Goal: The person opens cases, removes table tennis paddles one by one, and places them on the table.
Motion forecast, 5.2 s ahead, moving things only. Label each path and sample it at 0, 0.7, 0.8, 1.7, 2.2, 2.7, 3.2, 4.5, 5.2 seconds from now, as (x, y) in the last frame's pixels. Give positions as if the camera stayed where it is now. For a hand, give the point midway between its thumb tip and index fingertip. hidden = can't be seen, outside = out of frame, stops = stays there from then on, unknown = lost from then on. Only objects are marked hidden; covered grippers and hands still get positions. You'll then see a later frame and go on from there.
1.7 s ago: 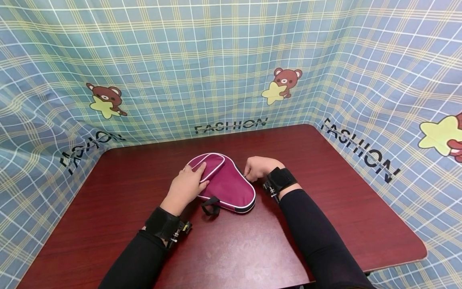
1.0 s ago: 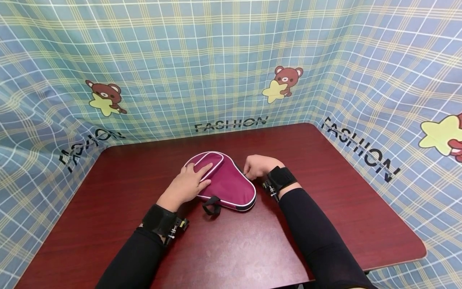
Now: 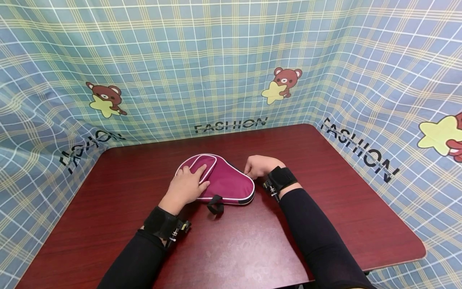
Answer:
left hand: (207, 174) (205, 174) (205, 175) (211, 177) (209, 178) (208, 177) (209, 179) (211, 181) (210, 183)

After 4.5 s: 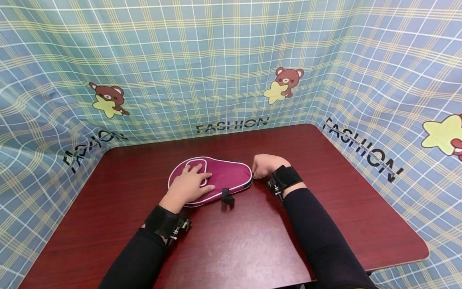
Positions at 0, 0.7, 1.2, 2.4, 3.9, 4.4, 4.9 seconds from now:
right hand: (261, 174) (256, 174) (259, 174) (257, 184) (247, 187) (238, 170) (236, 171)

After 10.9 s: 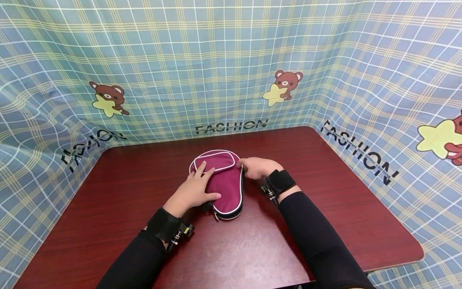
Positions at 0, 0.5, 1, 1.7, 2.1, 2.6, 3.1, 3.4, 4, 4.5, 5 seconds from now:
maroon zippered paddle case: (219, 181) (217, 180) (217, 179) (217, 179) (217, 177) (213, 177) (206, 182) (201, 184) (197, 185) (194, 189) (194, 190)
left hand: (217, 182) (236, 193) (244, 200) (242, 200) (234, 196) (220, 177) (191, 159) (173, 155) (164, 174) (177, 183) (189, 185)

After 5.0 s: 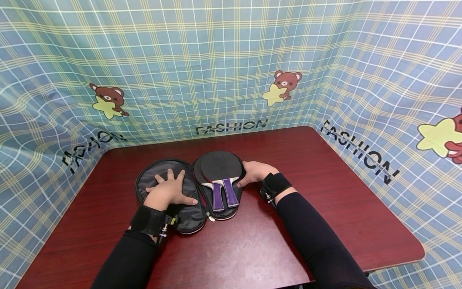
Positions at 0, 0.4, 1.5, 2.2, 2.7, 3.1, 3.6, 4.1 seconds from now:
black paddle with purple handle: (223, 173) (223, 173) (223, 173) (225, 167) (257, 153) (270, 150) (286, 151) (290, 156)
right hand: (239, 175) (239, 173) (222, 178) (230, 171) (260, 157) (275, 154) (291, 154) (295, 159)

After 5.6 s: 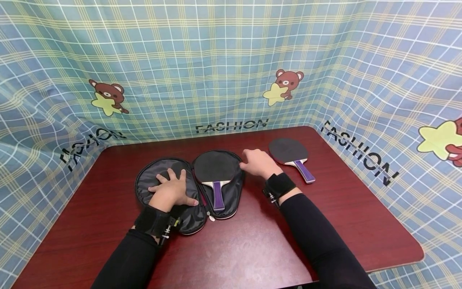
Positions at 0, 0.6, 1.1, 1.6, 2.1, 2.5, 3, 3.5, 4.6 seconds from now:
black paddle with purple handle: (216, 175) (216, 175) (215, 175) (219, 174) (219, 172) (221, 158) (245, 151) (247, 158) (253, 162)
right hand: (241, 160) (222, 177) (217, 185) (219, 182) (222, 184) (225, 163) (247, 156) (252, 168) (258, 172)

